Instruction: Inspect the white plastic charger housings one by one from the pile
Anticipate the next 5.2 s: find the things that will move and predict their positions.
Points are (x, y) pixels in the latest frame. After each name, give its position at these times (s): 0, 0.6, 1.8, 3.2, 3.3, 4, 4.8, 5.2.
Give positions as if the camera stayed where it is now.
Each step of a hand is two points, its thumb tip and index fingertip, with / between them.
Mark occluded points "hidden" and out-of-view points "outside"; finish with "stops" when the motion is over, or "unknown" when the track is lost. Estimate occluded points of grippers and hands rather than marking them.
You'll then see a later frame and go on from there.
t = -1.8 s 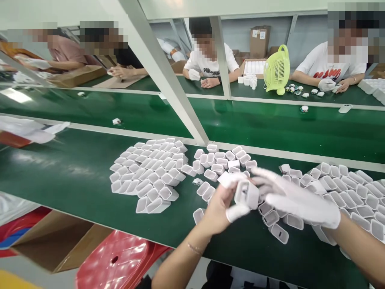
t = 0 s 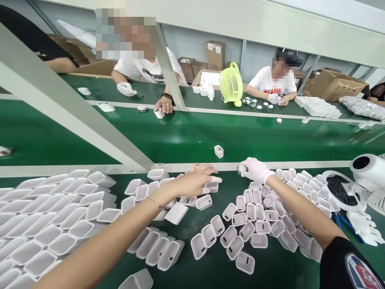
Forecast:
white charger housing: (212, 186) (215, 180) (220, 204) (228, 211) (229, 211) (222, 169) (224, 153) (224, 153)
small charger circuit board: (242, 169) (249, 165) (239, 205) (242, 204) hidden hidden hidden hidden
left hand: (195, 186)/(218, 184) (216, 183)/(215, 176) (221, 211)/(225, 195) (238, 224)/(240, 200) (237, 220)/(242, 199) (220, 153)/(222, 164) (191, 140)/(184, 127) (175, 136)/(166, 134)
right hand: (240, 172)/(241, 167) (245, 164)/(246, 160) (239, 209)/(232, 198) (222, 210)/(228, 200) (224, 204)/(226, 197) (261, 259)/(264, 227) (266, 255)/(261, 250) (250, 180)/(247, 163)

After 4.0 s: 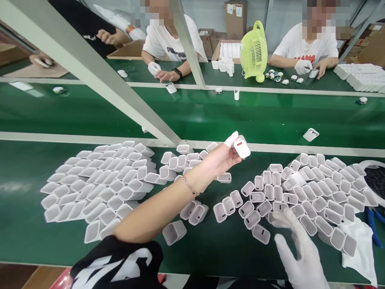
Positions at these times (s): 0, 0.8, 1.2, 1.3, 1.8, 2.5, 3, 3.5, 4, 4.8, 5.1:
white charger housing: (242, 147) (244, 131) (244, 131) (249, 130) (302, 122) (285, 129) (290, 140) stops
white charger housing: (236, 199) (236, 199) (236, 199) (236, 199) (236, 199) (236, 199) (236, 199) (236, 199) (236, 199) (255, 223) (254, 229)
small charger circuit board: (145, 129) hidden hidden hidden hidden (242, 126) (248, 153) (263, 212) (281, 225) (274, 225) (274, 239)
left hand: (240, 130)/(242, 142) (212, 118)/(204, 103) (196, 113)/(189, 111) (197, 113)/(194, 111) (201, 114)/(197, 111) (247, 125)/(248, 121) (246, 143)/(246, 148) (261, 220)/(269, 203) (225, 210)/(226, 216) (255, 230)/(261, 204) (258, 243)/(263, 212)
right hand: (277, 235)/(282, 208) (280, 232)/(277, 227) (271, 161)/(269, 143) (243, 135)/(248, 121) (292, 104)/(285, 120) (279, 118)/(278, 122) (249, 145)/(249, 121) (253, 224)/(252, 195) (280, 231)/(281, 213) (278, 233)/(282, 212) (275, 252)/(284, 231)

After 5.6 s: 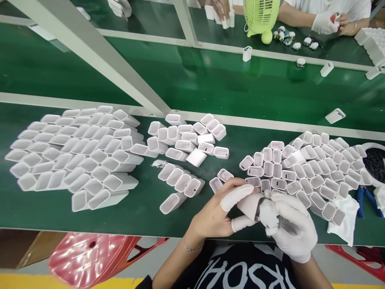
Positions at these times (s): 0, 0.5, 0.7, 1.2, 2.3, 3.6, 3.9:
white charger housing: (250, 206) (252, 205) (254, 206) (256, 205) (249, 193) (246, 200) (243, 195)
small charger circuit board: (268, 215) (265, 209) (264, 210) (263, 208) (249, 194) (249, 200) hidden
left hand: (256, 222)/(260, 191) (258, 222)/(261, 190) (261, 227)/(262, 193) (260, 225)/(262, 194) (243, 210)/(238, 167) (241, 210)/(243, 170) (255, 214)/(246, 179)
right hand: (266, 224)/(276, 208) (270, 220)/(270, 187) (261, 207)/(250, 187) (252, 206)/(251, 182) (256, 207)/(262, 178) (264, 192)/(268, 203) (249, 198)/(255, 171)

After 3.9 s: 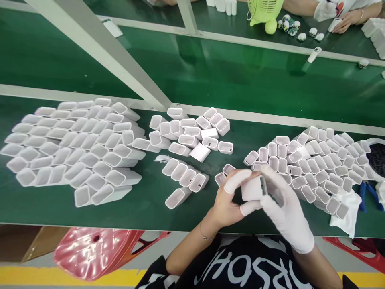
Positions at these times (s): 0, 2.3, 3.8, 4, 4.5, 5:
white charger housing: (253, 189) (351, 107) (351, 107) (351, 107) hidden hidden
white charger housing: (199, 182) (199, 182) (199, 182) (199, 182) (199, 183) (205, 201)
small charger circuit board: hidden hidden (237, 209) (242, 205) (253, 194) (252, 198)
left hand: (264, 208)/(256, 174) (133, 183)/(125, 180) (231, 206)/(241, 217) (232, 198)/(242, 211) (189, 190)/(199, 175) (210, 206)/(211, 188)
right hand: (257, 192)/(261, 166) (275, 195)/(271, 170) (235, 216)/(224, 201) (233, 219)/(227, 188) (254, 192)/(248, 176) (256, 211)/(255, 181)

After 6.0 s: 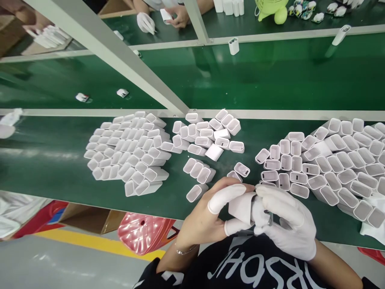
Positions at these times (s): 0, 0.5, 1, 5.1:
white charger housing: (242, 207) (252, 201) (245, 189) hidden
small charger circuit board: (260, 213) (263, 199) hidden hidden
left hand: (253, 228)/(251, 189) (261, 217)/(263, 188) (239, 195)/(241, 167) unknown
right hand: (257, 224)/(249, 219) (255, 199)/(246, 181) (270, 192)/(256, 168) unknown

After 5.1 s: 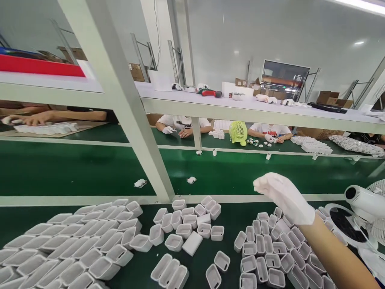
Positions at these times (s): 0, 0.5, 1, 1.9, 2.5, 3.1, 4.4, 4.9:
small charger circuit board: hidden hidden (247, 242) (265, 235) (280, 220) (282, 218) (292, 209) (292, 210)
small charger circuit board: (191, 180) (191, 180) (191, 180) (191, 180) (248, 186) (266, 212) hidden hidden
right hand: (269, 179)/(261, 183) (252, 209)/(256, 216) (253, 239)/(247, 243) (267, 225)/(265, 242) (284, 214)/(279, 217) (283, 213)/(277, 214) (294, 208)/(289, 202) (293, 209)/(289, 203)

